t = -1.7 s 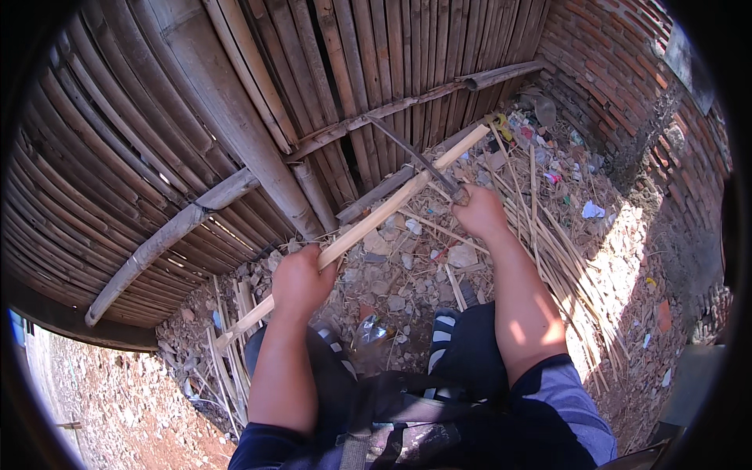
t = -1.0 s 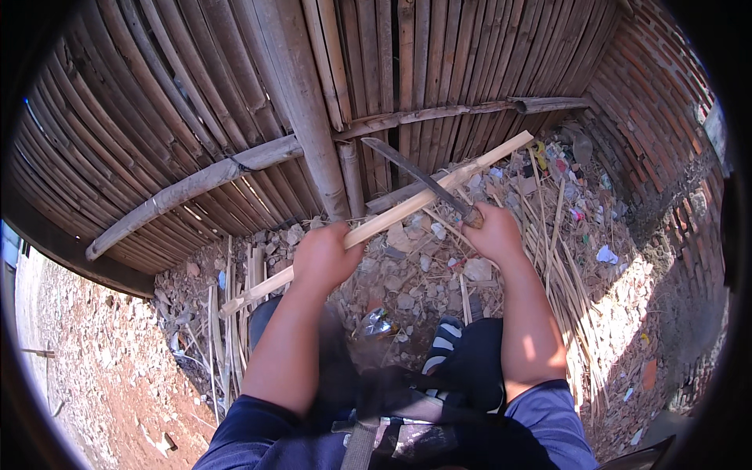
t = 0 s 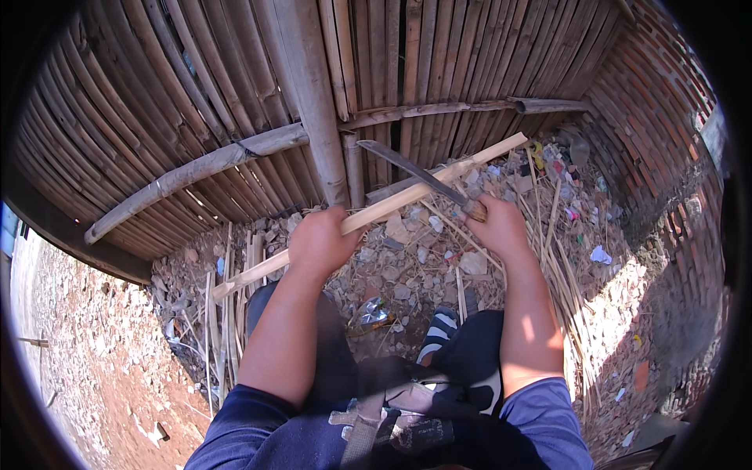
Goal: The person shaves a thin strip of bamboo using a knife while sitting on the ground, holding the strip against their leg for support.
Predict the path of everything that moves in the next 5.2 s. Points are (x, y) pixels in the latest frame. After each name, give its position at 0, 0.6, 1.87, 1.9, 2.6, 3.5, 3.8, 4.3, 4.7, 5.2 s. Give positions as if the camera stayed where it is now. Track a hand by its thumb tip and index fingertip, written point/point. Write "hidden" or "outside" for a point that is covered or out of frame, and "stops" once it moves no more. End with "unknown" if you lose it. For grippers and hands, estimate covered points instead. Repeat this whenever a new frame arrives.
long knife with wooden handle: (425, 177) (404, 190) (509, 160) (520, 158) (377, 206) (417, 169) (462, 149) (394, 188) (437, 158) (446, 158)
thin pale bamboo strip: (377, 211) (384, 207) (389, 218) (390, 220) (399, 192) (403, 199) (401, 197) (401, 205) (401, 201) (401, 207)
right hand: (463, 218)/(478, 205) (449, 229)/(461, 221) (505, 211)/(509, 204) (509, 211)/(513, 205) (437, 234)/(440, 218) (455, 218)/(459, 208) (470, 210)/(474, 201) (454, 220)/(459, 208) (469, 214)/(471, 202) (468, 212)/(472, 204)

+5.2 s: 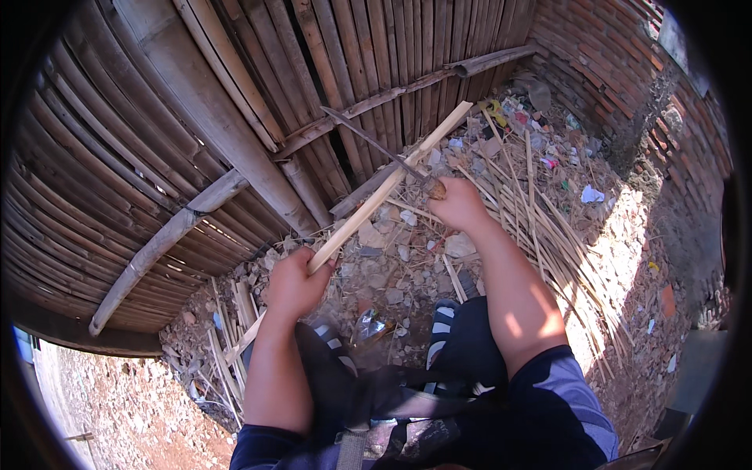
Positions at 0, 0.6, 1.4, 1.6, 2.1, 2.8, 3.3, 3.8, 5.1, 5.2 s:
long knife with wooden handle: (389, 154) (353, 187) (323, 221) (408, 147) (335, 218) (329, 225) (343, 191) (431, 117) (386, 153) (386, 153)
thin pale bamboo strip: (355, 222) (351, 218) (350, 227) (352, 232) (352, 227) (348, 222) (350, 215) (349, 204) (348, 213) (347, 212)
left hand: (332, 263)/(317, 264) (332, 257)/(317, 258) (330, 265)/(316, 263) (331, 270)/(316, 267) (330, 265)/(316, 262) (324, 264)/(312, 261) (324, 261)/(313, 259) stops
right hand: (429, 203)/(432, 192) (411, 220)/(412, 209) (392, 233)/(395, 222) (436, 199)/(438, 192) (402, 230)/(405, 217) (399, 231)/(400, 218) (404, 223)/(409, 210) (452, 183)/(458, 168) (432, 199)/(437, 181) (431, 199)/(436, 180)

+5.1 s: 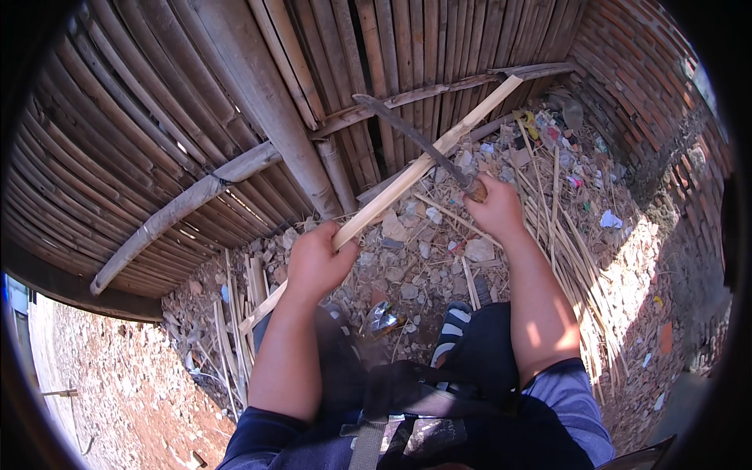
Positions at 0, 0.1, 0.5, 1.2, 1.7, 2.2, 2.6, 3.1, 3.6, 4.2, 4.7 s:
long knife with wooden handle: (427, 147) (427, 147) (425, 149) (382, 185) (397, 168) (450, 135) (390, 164) (363, 207) (390, 175) (406, 162) (534, 142)
thin pale bamboo strip: (383, 201) (383, 200) (383, 200) (386, 199) (383, 201) (391, 205) (383, 201) (382, 203) (386, 201) (388, 201) (387, 222)
left hand: (353, 242)/(340, 240) (352, 243)/(339, 240) (353, 243)/(339, 241) (353, 242)/(339, 241) (353, 242)/(340, 238) (356, 247)/(342, 241) (349, 245)/(335, 241) (349, 246)/(336, 243) (352, 244)/(338, 240) (350, 245)/(339, 239) (363, 249)/(332, 254)
right hand: (466, 199)/(472, 182) (465, 199)/(472, 181) (463, 198)/(471, 182) (446, 216)/(449, 199) (455, 209)/(460, 194) (478, 194)/(484, 181) (452, 203)/(457, 191) (439, 221)/(439, 204) (450, 215)/(452, 202) (458, 209)/(462, 195) (515, 188)/(519, 187)

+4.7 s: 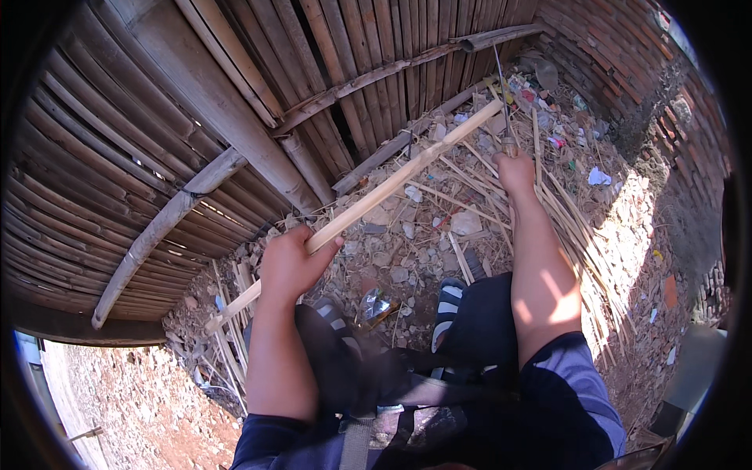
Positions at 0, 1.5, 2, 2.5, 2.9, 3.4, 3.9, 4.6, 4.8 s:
long knife with wooden handle: (506, 106) (343, 176) (366, 142) (359, 158) (345, 169) (299, 284) (311, 221) (318, 213) (293, 280)
thin pale bamboo strip: (358, 209) (356, 184) (350, 181) (351, 190) (307, 232) (299, 302) stops
left hand: (337, 241)/(308, 250) (336, 233)/(310, 242) (334, 235)/(307, 245) (329, 232)/(307, 246) (266, 319)/(257, 336) (272, 389)/(267, 402) (275, 383)/(269, 390) stops
right hand: (492, 156)/(497, 154) (424, 194)/(424, 177) (432, 183)/(430, 170) (431, 192)/(429, 174) (419, 210)/(416, 195) (372, 278)/(366, 264) (374, 253)/(375, 238) (377, 243)/(377, 231) (369, 265)/(367, 254)

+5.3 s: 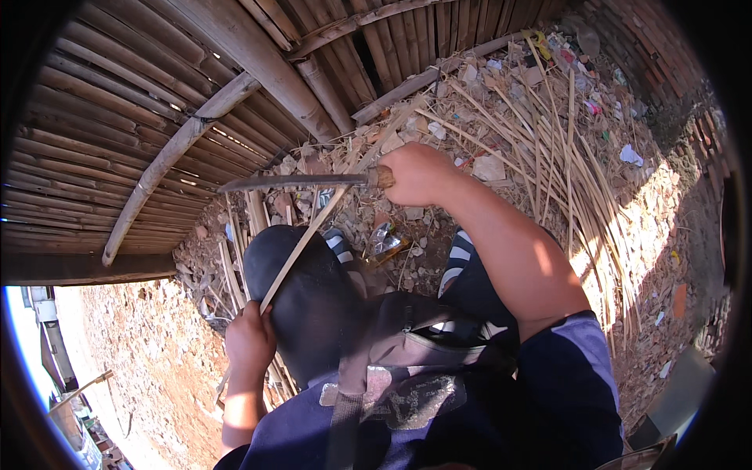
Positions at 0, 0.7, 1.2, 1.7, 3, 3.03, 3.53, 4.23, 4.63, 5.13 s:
long knife with wooden handle: (314, 180) (311, 183) (315, 180) (332, 154) (361, 105) (360, 105) (373, 96) stops
thin pale bamboo strip: (315, 226) (307, 223) (304, 224) (307, 221) (301, 213) (300, 214) (308, 216) (314, 213) (305, 207) (305, 211)
right hand: (398, 191)/(395, 182) (391, 189)/(390, 175) (404, 177)/(400, 166) (424, 157)/(420, 144) (416, 144)/(418, 135) (418, 143)/(420, 133) (430, 138)/(431, 131) (444, 130)/(446, 117) (429, 138)/(426, 129) (428, 141)/(424, 133)

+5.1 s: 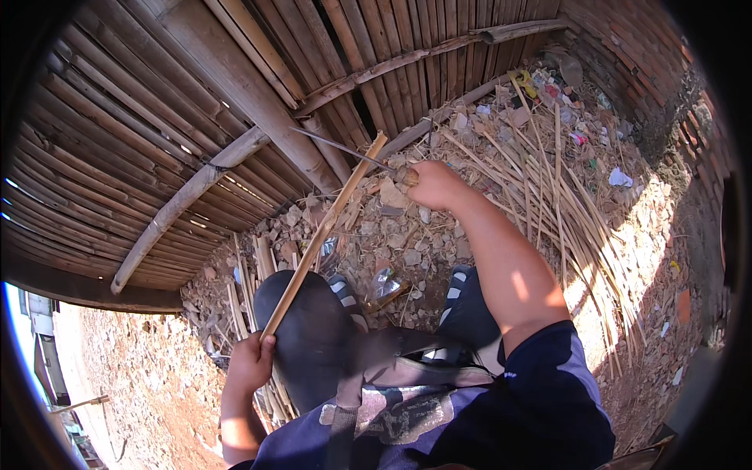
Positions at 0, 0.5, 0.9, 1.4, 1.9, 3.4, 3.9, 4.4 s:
long knife with wooden handle: (358, 155) (343, 180) (356, 179) (370, 151) (366, 110) (383, 133) (385, 128) (393, 122)
thin pale bamboo strip: (307, 261) (303, 264) (306, 267) (308, 271) (308, 257) (382, 222) (377, 221) (378, 236)
right hand: (412, 193)/(409, 186) (401, 207)/(401, 200) (407, 205)/(406, 199) (424, 188)/(426, 180) (405, 187)/(407, 177) (426, 195)/(427, 183) (424, 190)/(425, 179) (433, 187)/(432, 170)

